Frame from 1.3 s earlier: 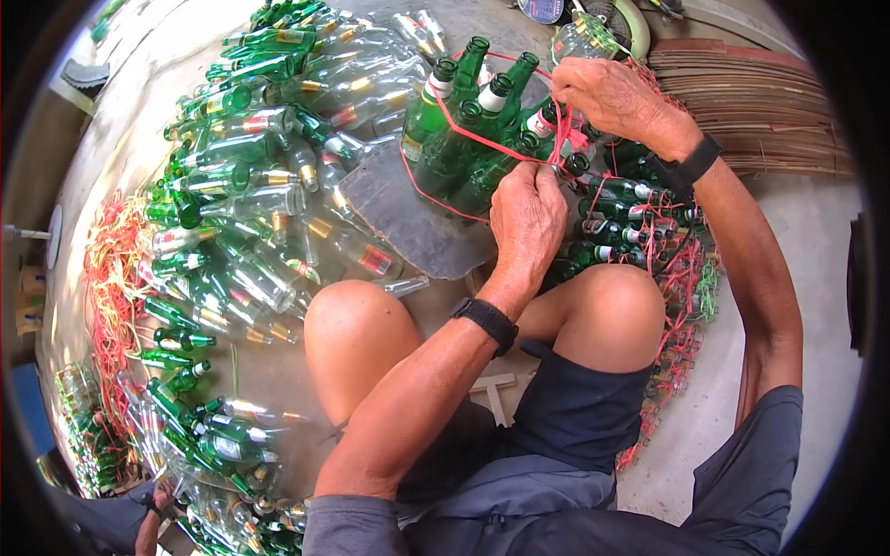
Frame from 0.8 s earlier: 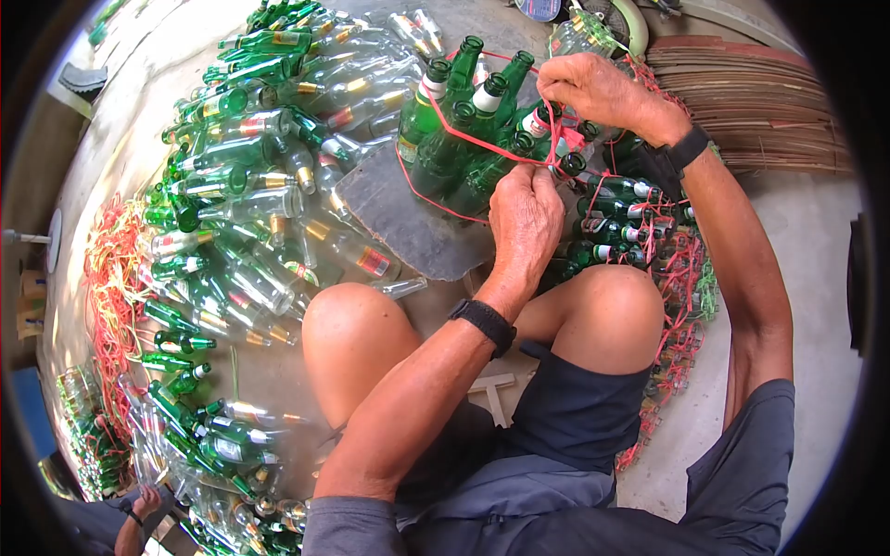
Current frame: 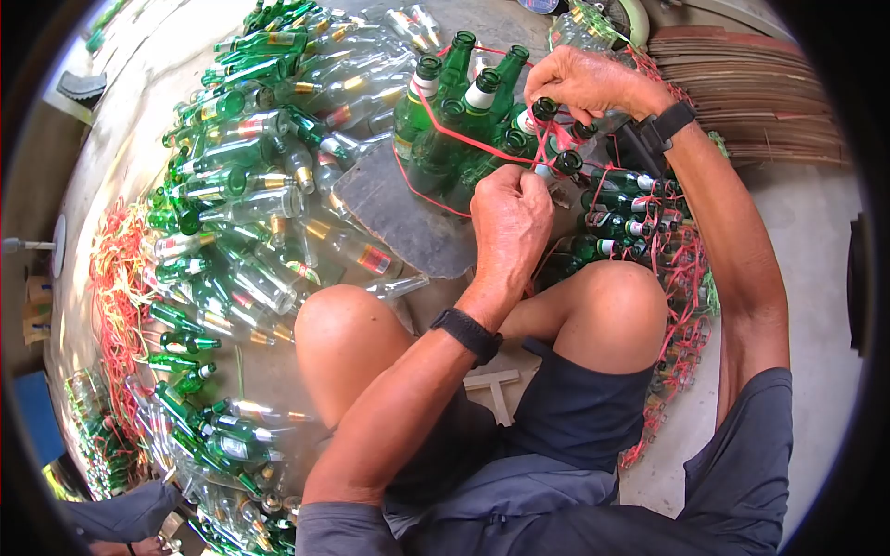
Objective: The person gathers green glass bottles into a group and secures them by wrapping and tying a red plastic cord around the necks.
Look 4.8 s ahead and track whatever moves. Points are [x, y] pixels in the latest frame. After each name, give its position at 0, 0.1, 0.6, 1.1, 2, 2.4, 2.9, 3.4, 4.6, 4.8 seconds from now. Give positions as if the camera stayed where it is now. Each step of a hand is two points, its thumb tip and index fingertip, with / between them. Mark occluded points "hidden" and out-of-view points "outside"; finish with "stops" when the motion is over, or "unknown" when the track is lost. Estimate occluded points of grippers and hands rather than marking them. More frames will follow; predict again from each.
red plastic cord: [540, 153] [539, 153] [528, 158] [523, 157] [543, 145] [530, 144] [527, 143] [529, 141] [504, 155] [501, 154]
left hand: [525, 178]/[528, 195] [522, 179]/[525, 196] [511, 181]/[520, 199] [494, 186]/[501, 201] [512, 133]/[503, 142] [507, 104]/[493, 110] [482, 130]/[469, 134] [481, 135]/[462, 145] [476, 152]/[477, 145] [480, 150]/[479, 148]
right hand: [540, 101]/[536, 109] [539, 101]/[535, 109] [554, 149]/[541, 94] [546, 152]/[544, 97] [546, 153]/[544, 101] [541, 152]/[542, 103] [542, 147]/[542, 111] [538, 148]/[544, 105] [584, 96]/[568, 77] [549, 94]/[530, 85]

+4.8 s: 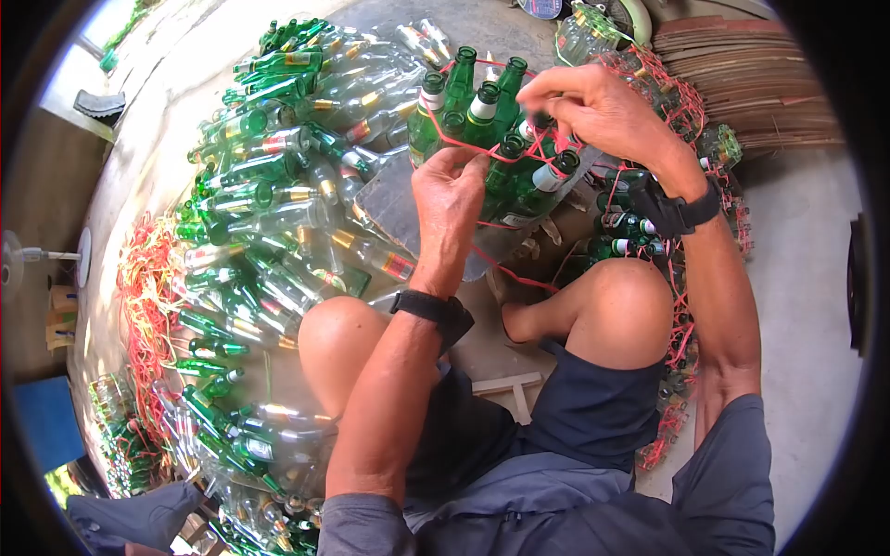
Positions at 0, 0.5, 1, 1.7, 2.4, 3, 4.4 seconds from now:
red plastic cord: [506, 158] [486, 151] [485, 148] [491, 141] stops
left hand: [486, 157]/[486, 154] [478, 154]/[479, 162] [475, 150]/[477, 168] [485, 144]/[488, 153] [489, 138]/[496, 142] [486, 137]/[490, 143] [481, 143]/[491, 144]
right hand: [543, 100]/[526, 93] [537, 137]/[488, 148] [526, 131]/[498, 138] [519, 115]/[524, 105] [524, 110]/[531, 98] [507, 116]/[519, 103] [516, 81]/[524, 72]

